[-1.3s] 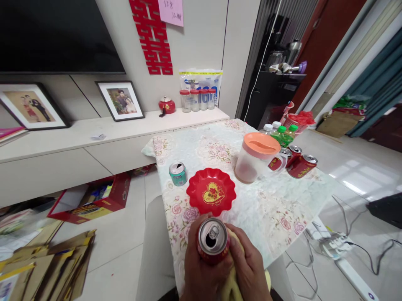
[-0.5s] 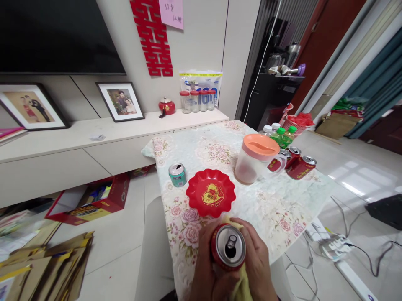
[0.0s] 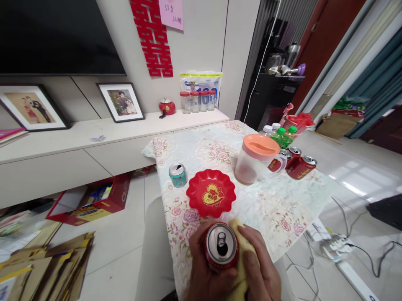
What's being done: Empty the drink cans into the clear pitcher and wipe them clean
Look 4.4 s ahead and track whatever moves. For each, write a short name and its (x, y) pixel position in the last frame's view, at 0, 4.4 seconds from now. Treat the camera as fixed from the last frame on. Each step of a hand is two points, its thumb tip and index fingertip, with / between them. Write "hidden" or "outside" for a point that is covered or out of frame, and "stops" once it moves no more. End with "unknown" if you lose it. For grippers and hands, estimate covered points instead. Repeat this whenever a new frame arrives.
red drink can: (220, 248) (295, 167)
left hand: (232, 278)/(208, 228) (223, 223)/(228, 220)
right hand: (248, 249)/(238, 231) (285, 189)/(289, 190)

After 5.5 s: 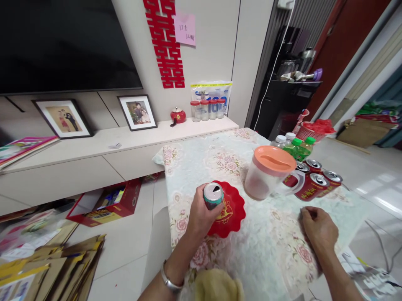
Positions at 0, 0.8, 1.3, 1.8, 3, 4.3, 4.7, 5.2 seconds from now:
clear pitcher with orange lid: (268, 173) (268, 173) (273, 179) (273, 196) (255, 193) (251, 190) (249, 191) (253, 191)
right hand: (304, 209)/(304, 210) (301, 184)/(296, 179) (306, 169)/(308, 181) (292, 176)/(294, 182) (255, 176)/(263, 180) (246, 178)/(258, 179) (242, 178)/(257, 178) (244, 178)/(259, 176)

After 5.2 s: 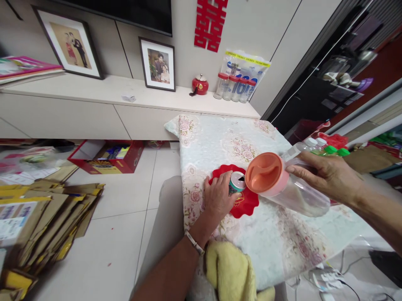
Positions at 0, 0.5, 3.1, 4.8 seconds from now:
right hand: (290, 170)/(300, 173) (288, 168)/(304, 173) (281, 165)/(294, 170) (279, 164)/(291, 169)

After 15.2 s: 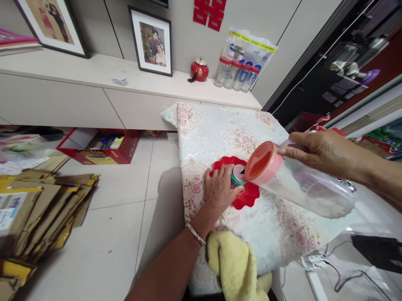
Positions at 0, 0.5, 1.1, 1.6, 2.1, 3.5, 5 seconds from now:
right hand: (283, 149)/(299, 157) (281, 149)/(299, 157) (283, 150)/(301, 156) (281, 149)/(297, 156) (284, 152)/(298, 156) (280, 150)/(297, 155) (277, 147)/(289, 154)

